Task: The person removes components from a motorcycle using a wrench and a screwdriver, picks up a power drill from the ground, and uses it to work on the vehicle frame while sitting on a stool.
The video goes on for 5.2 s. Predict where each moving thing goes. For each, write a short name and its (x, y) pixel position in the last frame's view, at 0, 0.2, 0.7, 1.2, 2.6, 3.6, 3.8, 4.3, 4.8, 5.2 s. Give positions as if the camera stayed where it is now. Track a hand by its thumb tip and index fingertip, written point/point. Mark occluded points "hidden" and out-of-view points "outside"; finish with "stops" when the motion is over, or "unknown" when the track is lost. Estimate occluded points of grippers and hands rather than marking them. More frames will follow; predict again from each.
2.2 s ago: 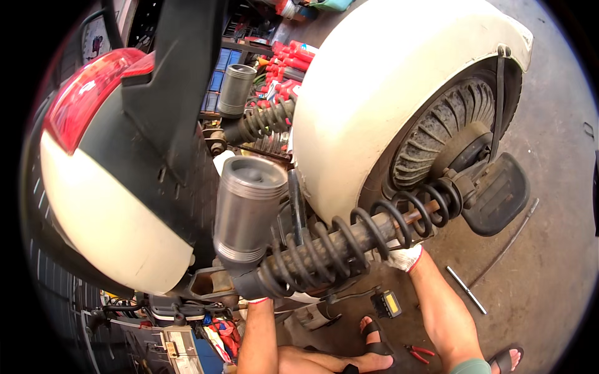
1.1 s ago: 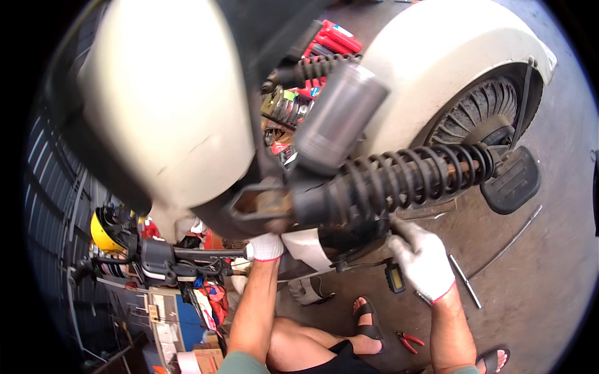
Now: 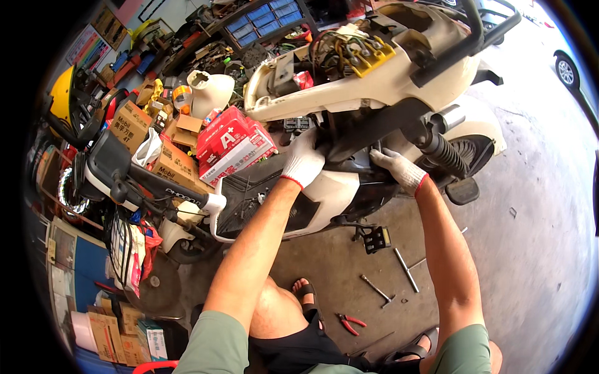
left hand: (324, 143)/(326, 135) (323, 142)/(324, 134) (320, 145)/(315, 139) (307, 141)/(303, 140) (283, 150)/(284, 146) (304, 157)/(297, 146) (309, 149)/(307, 155) (315, 145)/(309, 145) (308, 150)/(302, 142) (308, 152)/(298, 141)
right hand: (372, 151)/(369, 157) (369, 152)/(367, 157) (403, 176)/(395, 173) (377, 155)/(367, 159) (378, 190)/(371, 185) (366, 186)/(367, 178) (374, 185)/(373, 176) (369, 190)/(368, 175) (364, 183)/(362, 176) (361, 181)/(360, 173)

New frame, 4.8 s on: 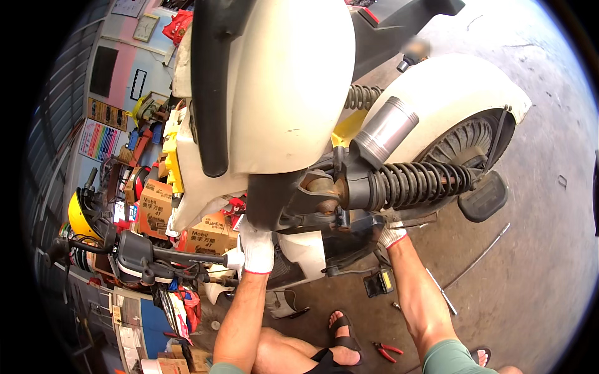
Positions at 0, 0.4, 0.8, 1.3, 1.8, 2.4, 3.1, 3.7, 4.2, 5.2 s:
left hand: (268, 213)/(265, 203) (269, 215)/(262, 202) (269, 214)/(263, 200) (272, 207)/(269, 202) (264, 207)/(267, 199) (271, 214)/(268, 203) (273, 230)/(269, 225) (266, 224)/(264, 216) (274, 226)/(269, 215) (291, 236)/(285, 217)
right hand: (369, 208)/(365, 200) (365, 207)/(360, 199) (373, 198)/(368, 193) (408, 202)/(399, 199) (377, 215)/(372, 200) (419, 212)/(416, 210) (392, 212)/(381, 211) (384, 211)/(376, 208) (379, 217)/(371, 216) (381, 219)/(372, 217)

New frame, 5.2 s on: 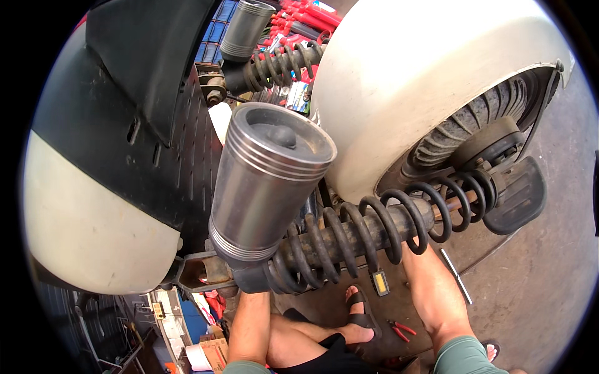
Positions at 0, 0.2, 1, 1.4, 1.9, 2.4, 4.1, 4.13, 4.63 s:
thin brake cable with metal rod end: hidden hidden hidden (414, 216) (409, 187) (425, 176) (411, 190) (411, 189) (412, 181)
left hand: (276, 235)/(263, 219) (277, 236)/(264, 220) (255, 218)/(241, 204) (246, 209)/(243, 200) (247, 206)/(239, 194) (238, 201)/(242, 191) (237, 201)/(239, 192) stops
right hand: (386, 193)/(375, 192) (383, 196)/(373, 196) (399, 217)/(398, 221) (448, 200)/(449, 200) (421, 195)/(419, 195) (513, 158)/(508, 154) (499, 148)/(497, 154) (499, 149)/(497, 155) (494, 155)/(492, 147)

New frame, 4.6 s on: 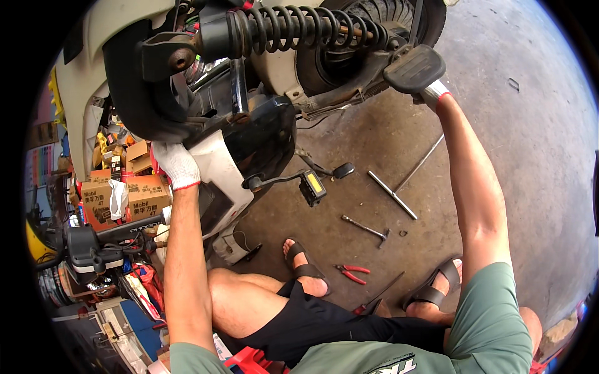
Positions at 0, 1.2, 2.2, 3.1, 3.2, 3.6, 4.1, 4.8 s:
right hand: (401, 76)/(400, 74) (401, 73)/(398, 79) (403, 73)/(399, 75) (407, 70)/(401, 65) (401, 73)/(399, 66) (402, 75)/(398, 65) (400, 72)/(396, 60) (404, 70)/(398, 57)

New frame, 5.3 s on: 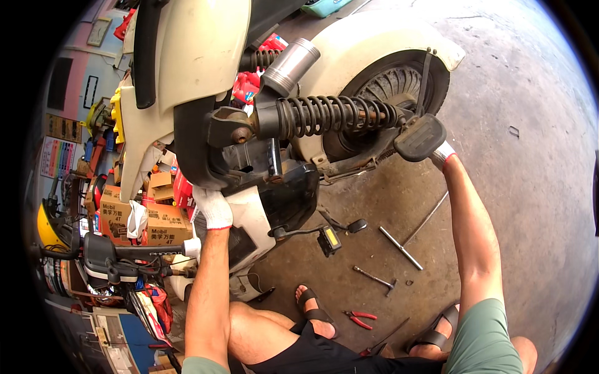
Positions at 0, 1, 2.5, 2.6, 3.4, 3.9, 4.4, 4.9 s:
right hand: (412, 133)/(408, 122) (411, 133)/(406, 123) (413, 133)/(412, 124) (417, 132)/(413, 122) (413, 131)/(411, 126) (414, 132)/(415, 134) (413, 131)/(411, 130) (414, 129)/(412, 129)

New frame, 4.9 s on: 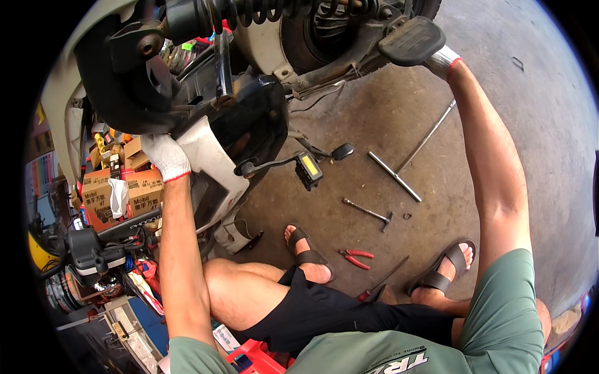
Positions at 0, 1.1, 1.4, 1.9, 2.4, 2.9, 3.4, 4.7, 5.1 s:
left hand: (154, 123)/(158, 115) (151, 122)/(149, 112) (149, 121)/(144, 107) (147, 117)/(155, 104) stops
right hand: (404, 39)/(402, 40) (406, 49)/(401, 45) (399, 46)/(389, 34) (399, 44)/(389, 33) (399, 43)/(390, 34) (397, 45)/(388, 36) (398, 41)/(390, 34) (406, 35)/(399, 33) (405, 31)/(398, 28)

